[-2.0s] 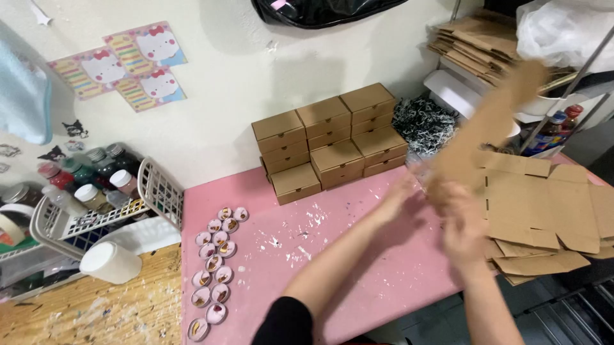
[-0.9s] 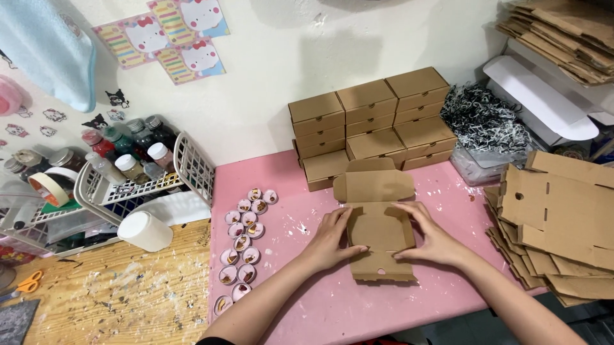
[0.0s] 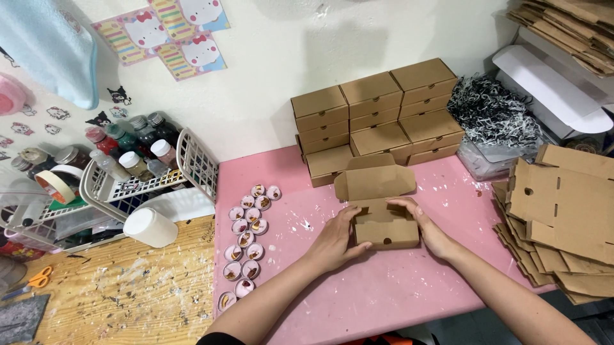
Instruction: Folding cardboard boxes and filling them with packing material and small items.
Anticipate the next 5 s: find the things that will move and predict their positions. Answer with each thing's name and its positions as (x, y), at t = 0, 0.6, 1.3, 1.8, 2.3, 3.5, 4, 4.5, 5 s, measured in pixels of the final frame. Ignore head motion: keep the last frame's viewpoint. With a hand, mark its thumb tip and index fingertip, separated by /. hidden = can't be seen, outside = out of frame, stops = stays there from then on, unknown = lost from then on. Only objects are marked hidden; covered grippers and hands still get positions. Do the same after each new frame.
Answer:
clump of black and white shredded paper: hidden hidden hidden (489, 123) (506, 136) (396, 147) (395, 212) (400, 211) (388, 228)
left hand: (370, 247)/(358, 208) (371, 257)/(361, 246) (369, 262)/(367, 215) (403, 219)/(405, 193) (492, 143)/(496, 112) (387, 138)/(393, 128) (381, 203)/(386, 196) (389, 208)/(390, 202) (367, 220)/(366, 216)
right hand: (415, 207)/(387, 203) (392, 258)/(399, 250) (470, 152)/(482, 129) (499, 131)/(505, 121) (499, 135)/(512, 111) (416, 188)/(407, 146) (408, 209)/(404, 202) (415, 214)/(411, 207) (400, 225)/(393, 213)

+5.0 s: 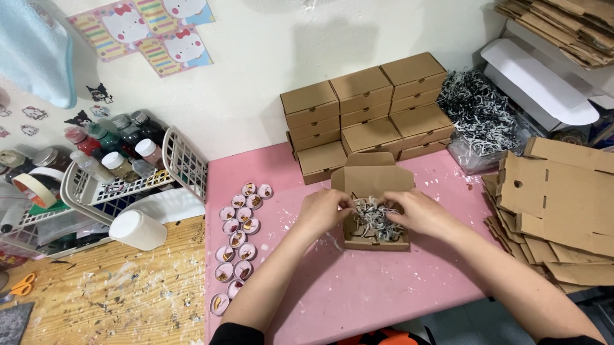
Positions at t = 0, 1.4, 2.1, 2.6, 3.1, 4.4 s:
clump of black and white shredded paper: (374, 218) (379, 216) (378, 215) (376, 214) (374, 216) (365, 230)
small clear plastic bag: hidden hidden hidden (461, 117) (464, 101) (335, 180)
left hand: (353, 212)/(352, 207) (371, 227)/(370, 220) (369, 224)/(369, 214) (370, 222)/(372, 205) (370, 221)/(373, 203) (326, 186)/(322, 177)
right hand: (386, 215)/(378, 204) (470, 110)/(466, 94) (454, 123)/(457, 118) (464, 111)/(467, 110) (479, 100)/(477, 97) (350, 191)/(347, 161)

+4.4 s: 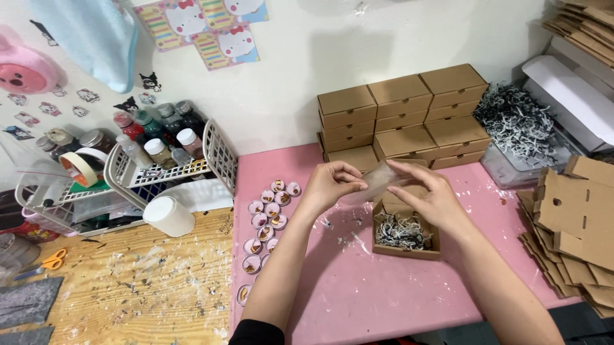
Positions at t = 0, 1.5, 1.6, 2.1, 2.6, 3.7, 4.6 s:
small clear plastic bag: (374, 182) (351, 189) (347, 190) (300, 166) (288, 158) (332, 224) (356, 204)
pink tealight candle: (278, 221) (278, 221) (278, 221) (278, 221) (278, 220) (352, 186) (361, 201)
left hand: (364, 187)/(360, 179) (354, 193)/(352, 174) (349, 190)/(346, 180) (301, 160)/(299, 160) (289, 154)/(283, 151) (336, 210)/(333, 207) (356, 195)/(353, 194)
right hand: (390, 195)/(388, 165) (362, 197)/(358, 186) (361, 199)/(353, 184) (338, 208)/(339, 208) (280, 233)/(284, 212) (368, 194)/(362, 174) (380, 200)/(372, 182)

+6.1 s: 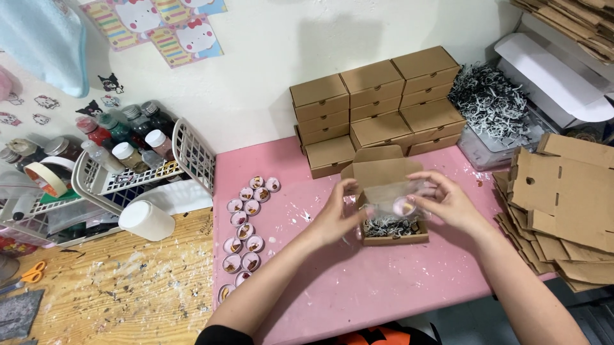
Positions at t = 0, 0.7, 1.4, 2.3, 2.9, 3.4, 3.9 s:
brown cardboard mailer box: (391, 211) (388, 212) (388, 212) (381, 206) stops
small clear plastic bag: (386, 192) (382, 215) (376, 208) (376, 208) (376, 208) (376, 208) hidden
pink tealight candle: (404, 206) (389, 219) (377, 206) (377, 206) (377, 206) hidden hidden
left hand: (372, 210)/(356, 181) (379, 253)/(363, 197) (379, 253)/(362, 200) (367, 228)/(345, 194) (367, 230)/(346, 203) (367, 231)/(345, 203) (359, 217)/(347, 188)
right hand: (415, 200)/(411, 176) (398, 228)/(392, 219) (408, 205)/(422, 184) (410, 210)/(406, 196) (417, 198)/(408, 197) (413, 198)/(406, 194) (398, 222)/(394, 196)

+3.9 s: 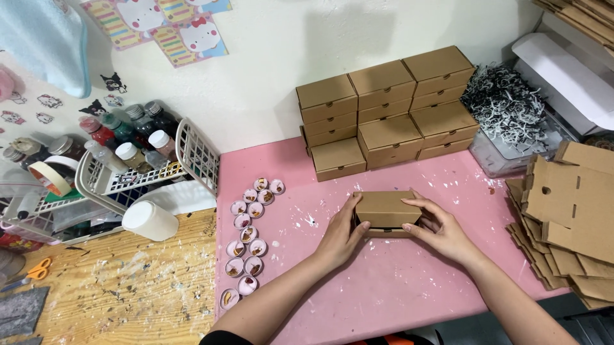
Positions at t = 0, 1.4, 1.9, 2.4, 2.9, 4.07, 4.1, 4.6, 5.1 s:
brown cardboard mailer box: (387, 213) (355, 185) (339, 150) stops
brown cardboard mailer box: (578, 205) (578, 205) (578, 205) (578, 205) outside (384, 196) (382, 199) (384, 224) (388, 231)
left hand: (368, 223)/(356, 192) (354, 214)/(344, 180) (337, 167)/(306, 150) (347, 166)/(300, 154) (502, 220)/(503, 190) (359, 251)/(352, 175) (358, 252)/(350, 178) (366, 256)/(352, 207) (370, 263)/(355, 207)
right hand: (408, 229)/(404, 201) (409, 201)/(406, 181) (400, 155)/(399, 130) (400, 158)/(416, 120) (536, 183)/(557, 190) (394, 256)/(377, 243) (393, 258)/(376, 245) (434, 213)/(425, 205) (406, 263)/(400, 198)

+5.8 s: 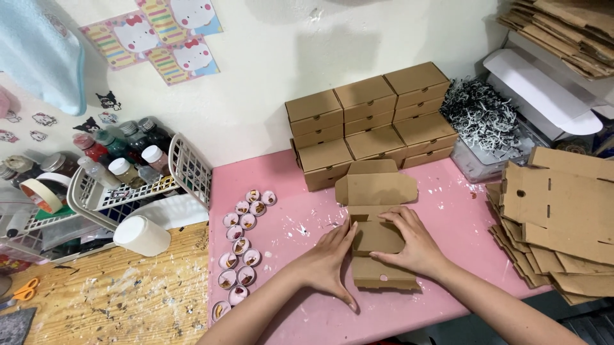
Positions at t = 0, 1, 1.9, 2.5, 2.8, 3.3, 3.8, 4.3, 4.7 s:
brown cardboard mailer box: (379, 232) (378, 223) (382, 221) (383, 221) (388, 219) stops
clump of black and white shredded paper: hidden hidden hidden (483, 124) (493, 126) (490, 125) (468, 122) (424, 105) (389, 132)
left hand: (353, 312)/(354, 223) (363, 250)/(354, 246) (367, 255)/(358, 232) (367, 239)/(360, 216) (439, 176)/(432, 145) (476, 130)/(484, 113) (466, 117)/(462, 117) (418, 100)/(416, 101) (386, 127)/(384, 123)
right hand: (374, 257)/(381, 217) (386, 263)/(390, 253) (479, 130)/(511, 106) (490, 126)/(496, 120) (493, 125)/(509, 118) (482, 139)/(503, 110) (494, 143)/(497, 136) (467, 151)/(490, 110) (514, 132)/(518, 115)

